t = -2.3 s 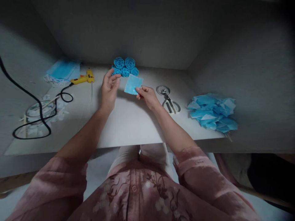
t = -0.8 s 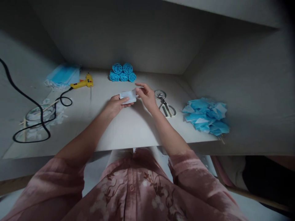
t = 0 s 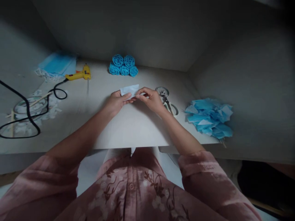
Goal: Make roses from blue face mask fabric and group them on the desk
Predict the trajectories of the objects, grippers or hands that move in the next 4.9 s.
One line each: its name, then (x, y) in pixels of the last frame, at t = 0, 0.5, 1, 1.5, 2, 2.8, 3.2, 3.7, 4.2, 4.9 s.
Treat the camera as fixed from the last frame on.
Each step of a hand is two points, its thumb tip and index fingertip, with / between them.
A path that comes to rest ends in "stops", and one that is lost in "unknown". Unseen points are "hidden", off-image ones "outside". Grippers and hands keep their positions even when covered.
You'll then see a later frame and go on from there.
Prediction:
blue and white mask fabric piece: (130, 91) (132, 94) (131, 92) (132, 93) (134, 93) (134, 92) (134, 92) (139, 91) (135, 91) (136, 96)
left hand: (133, 94)/(132, 92) (133, 95)/(135, 94) (131, 95)/(133, 93) (132, 95)/(134, 93) (134, 90)/(135, 93) (134, 96)/(134, 87) (136, 96)/(135, 87) (132, 86)/(137, 93) (133, 93)/(132, 95) (135, 98)/(133, 101)
right hand: (134, 95)/(136, 98) (137, 94)/(139, 97) (141, 92)/(138, 94) (137, 95)/(139, 99) (137, 94)/(141, 98) (140, 92)/(142, 95) (139, 94)/(141, 100) (143, 90)/(145, 98) (137, 99)/(139, 100) (139, 96)/(138, 97)

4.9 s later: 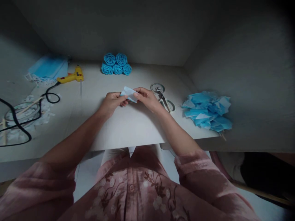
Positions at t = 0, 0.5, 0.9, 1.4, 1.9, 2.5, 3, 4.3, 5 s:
blue and white mask fabric piece: (130, 94) (130, 92) (130, 93) (137, 107) (128, 92) (128, 94) (125, 88) (129, 91) (129, 93)
left hand: (129, 96)/(127, 99) (120, 82)/(126, 90) (131, 94)/(130, 99) (136, 105)/(131, 110) (127, 92)/(125, 97) (128, 93)/(125, 97) (126, 91)/(125, 96) (129, 97)/(126, 99) (128, 94)/(126, 97)
right hand: (131, 94)/(132, 95) (128, 97)/(130, 83) (132, 93)/(130, 89) (135, 89)/(134, 92) (133, 92)/(131, 86) (128, 101)/(126, 102) (128, 95)/(129, 96) (128, 96)/(134, 97) (132, 89)/(133, 95)

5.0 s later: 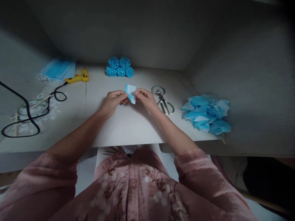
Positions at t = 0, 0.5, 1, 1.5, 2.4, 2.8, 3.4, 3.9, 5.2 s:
blue and white mask fabric piece: (131, 93) (133, 91) (134, 101) (131, 101) (131, 100) (132, 97) (132, 98) (131, 99) (133, 102)
left hand: (129, 95)/(128, 98) (131, 94)/(131, 96) (134, 98)/(130, 103) (131, 96)/(129, 99) (131, 96)/(130, 100) (131, 93)/(130, 98) (132, 96)/(130, 100) (132, 97)/(128, 100) (132, 98)/(129, 102)
right hand: (133, 90)/(134, 95) (132, 94)/(134, 91) (134, 93)/(133, 92) (133, 97)/(132, 97) (130, 97)/(135, 100) (133, 93)/(137, 97) (132, 94)/(136, 98) (130, 95)/(135, 99) (132, 92)/(135, 97)

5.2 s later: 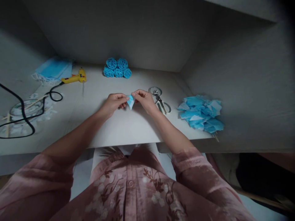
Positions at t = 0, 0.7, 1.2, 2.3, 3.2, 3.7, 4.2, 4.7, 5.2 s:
blue and white mask fabric piece: (131, 102) (130, 97) (129, 97) (131, 96) (131, 96) (131, 96) (131, 98) (126, 93) (126, 91)
left hand: (130, 99)/(127, 102) (130, 94)/(126, 99) (125, 86)/(125, 97) (131, 97)/(127, 103) (129, 98)/(127, 102) (128, 97)/(127, 99) (130, 96)/(127, 100) (125, 93)/(121, 96) (127, 93)/(122, 97)
right hand: (130, 92)/(133, 97) (128, 98)/(129, 88) (128, 97)/(128, 86) (129, 94)/(130, 88) (130, 95)/(129, 87) (130, 95)/(130, 87) (130, 96)/(129, 86) (130, 97)/(128, 84) (127, 98)/(127, 99)

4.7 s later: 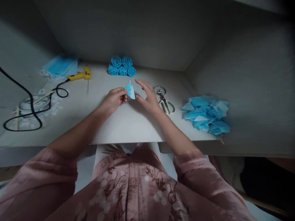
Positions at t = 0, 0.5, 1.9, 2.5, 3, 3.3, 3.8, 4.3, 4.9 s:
blue and white mask fabric piece: (130, 91) (131, 89) (134, 91) (137, 76) (135, 83) (137, 84) (135, 84) (135, 86) (135, 87)
left hand: (130, 91)/(125, 94) (132, 92)/(126, 95) (135, 98)/(130, 98) (123, 68)/(125, 71) (130, 79)/(133, 85) (137, 87)/(135, 91) (130, 83)/(134, 87) (132, 78)/(133, 89) (132, 88)/(129, 85)
right hand: (134, 96)/(133, 82) (132, 96)/(131, 97) (136, 91)/(135, 82) (138, 73)/(139, 62) (137, 83)/(137, 73) (138, 85)/(139, 75) (138, 86)/(139, 76) (136, 87)/(139, 79) (135, 88)/(137, 79)

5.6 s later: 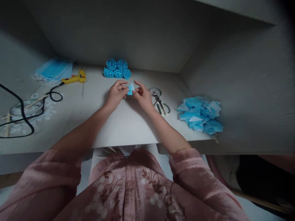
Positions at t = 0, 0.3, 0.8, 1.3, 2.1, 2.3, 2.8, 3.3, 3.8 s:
left hand: (129, 89)/(127, 84) (128, 89)/(128, 83) (127, 90)/(128, 79) (130, 87)/(129, 79) (131, 91)/(128, 92) (132, 93)/(129, 94) (132, 93)/(129, 95) (133, 95)/(130, 96) (131, 92)/(130, 93)
right hand: (131, 90)/(132, 82) (130, 91)/(132, 82) (129, 90)/(131, 81) (130, 89)/(133, 80) (138, 82)/(138, 78) (135, 85)/(134, 84) (133, 88)/(133, 89) (132, 89)/(133, 80) (135, 90)/(129, 83)

